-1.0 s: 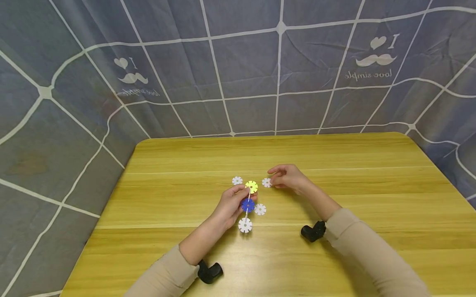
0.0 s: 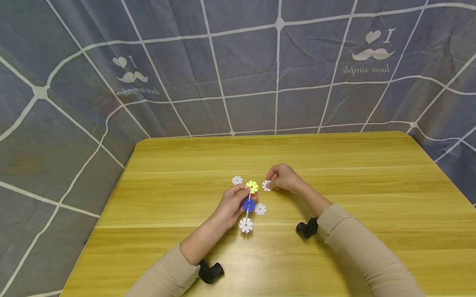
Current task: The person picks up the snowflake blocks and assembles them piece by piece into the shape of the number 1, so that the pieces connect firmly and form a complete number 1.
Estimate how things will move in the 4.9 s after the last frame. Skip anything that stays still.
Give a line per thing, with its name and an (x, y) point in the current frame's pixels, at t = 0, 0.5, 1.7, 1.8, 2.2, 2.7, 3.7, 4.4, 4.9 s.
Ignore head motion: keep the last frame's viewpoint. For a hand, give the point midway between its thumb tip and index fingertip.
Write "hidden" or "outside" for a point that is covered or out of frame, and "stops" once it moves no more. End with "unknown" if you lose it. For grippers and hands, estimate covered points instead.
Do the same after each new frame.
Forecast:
white snowflake block: (266, 186) (266, 181) (259, 177) (259, 178) (257, 178) (257, 179) (257, 182) (259, 178) (259, 178)
right hand: (265, 185) (264, 179) (257, 175) (256, 175) (255, 174) (254, 176) (254, 180) (256, 177) (257, 174)

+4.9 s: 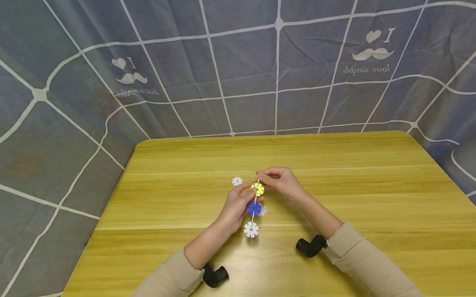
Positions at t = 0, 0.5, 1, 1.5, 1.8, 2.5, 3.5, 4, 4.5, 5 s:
white, blue and yellow snowflake block chain: (254, 209) (251, 213) (251, 216) (246, 213) (241, 214) (236, 214) (233, 215) (234, 215) (238, 216) (239, 217)
white snowflake block: (259, 181) (256, 185) (255, 186) (247, 184) (243, 185) (237, 186) (235, 187) (239, 188) (242, 187) (244, 188)
white snowflake block: (263, 210) (263, 210) (263, 210) (263, 210) (263, 210) (260, 210) (255, 200) (245, 182) stops
left hand: (254, 187) (254, 188) (256, 188) (247, 184) (242, 184) (236, 184) (235, 186) (237, 188) (241, 187) (243, 188)
right hand: (257, 176) (253, 180) (253, 182) (254, 189) (253, 200) (254, 212) (251, 200) (243, 179) stops

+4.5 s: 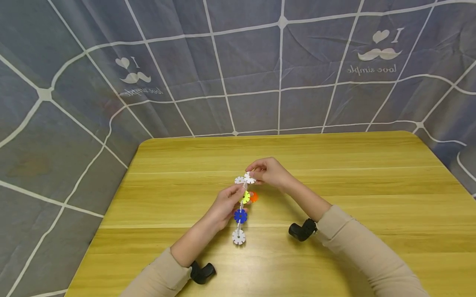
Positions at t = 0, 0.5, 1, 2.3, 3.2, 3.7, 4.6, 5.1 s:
orange snowflake block: (254, 196) (254, 196) (254, 196) (254, 196) (254, 196) (254, 196) (255, 195) (259, 186)
right hand: (246, 174) (247, 176) (244, 175) (245, 179) (245, 180) (249, 186) (250, 198) (257, 183)

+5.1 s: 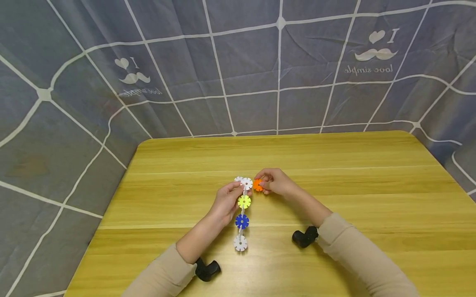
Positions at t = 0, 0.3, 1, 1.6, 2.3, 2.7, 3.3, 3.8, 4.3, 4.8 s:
orange snowflake block: (258, 185) (261, 177) (259, 174) (257, 174) (255, 176) stops
left hand: (243, 186) (246, 186) (251, 186) (253, 186) (251, 186) (251, 188) (251, 182) stops
right hand: (256, 183) (258, 175) (256, 171) (253, 169) (251, 172) stops

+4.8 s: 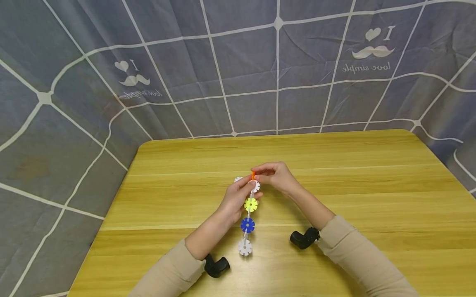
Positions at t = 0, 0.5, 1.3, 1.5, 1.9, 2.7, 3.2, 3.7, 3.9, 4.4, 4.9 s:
white, blue and yellow snowflake block chain: (248, 225) (246, 227) (238, 226) (235, 225) (228, 225) (225, 225) (225, 224) (228, 226) (229, 226) (236, 226) (236, 228)
white snowflake block: (252, 195) (250, 196) (242, 196) (239, 196) (231, 195) (227, 195) (228, 196) (232, 197) (233, 196) (240, 196) (242, 198)
white snowflake block: (255, 186) (253, 188) (245, 188) (241, 187) (234, 188) (229, 188) (231, 188) (235, 189) (236, 188) (244, 187) (246, 189)
orange snowflake block: (254, 176) (252, 178) (243, 178) (239, 177) (231, 177) (227, 178) (228, 178) (233, 178) (235, 178) (242, 177) (245, 178)
white snowflake block: (237, 179) (237, 179) (237, 179) (237, 179) (237, 179) (239, 180) (243, 179) (251, 179) (254, 176) (251, 168) (248, 170)
left hand: (253, 179) (251, 180) (242, 181) (238, 180) (230, 180) (226, 181) (227, 181) (232, 182) (233, 181) (241, 180) (244, 182)
right hand: (251, 175) (250, 176) (248, 177) (246, 178) (241, 178) (235, 180) (239, 182) (247, 178) (250, 176) (249, 166) (246, 167)

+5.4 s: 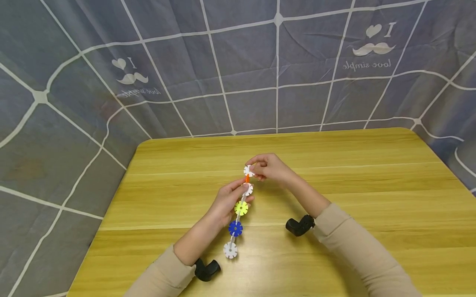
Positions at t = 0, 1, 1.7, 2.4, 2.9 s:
white, blue and yellow snowflake block chain: (236, 229) (242, 229) (241, 219) (243, 206) (251, 195)
white snowflake block: (244, 199) (247, 199) (241, 188) (239, 178) (247, 168)
white snowflake block: (248, 189) (251, 189) (244, 179) (238, 169) (245, 161)
orange snowflake block: (248, 179) (250, 178) (241, 170) (234, 161) (243, 153)
white snowflake block: (249, 171) (250, 171) (241, 162) (232, 154) (241, 145)
left hand: (246, 182) (247, 179) (239, 170) (231, 162) (239, 153)
right hand: (247, 168) (247, 168) (248, 167) (243, 192) (250, 183)

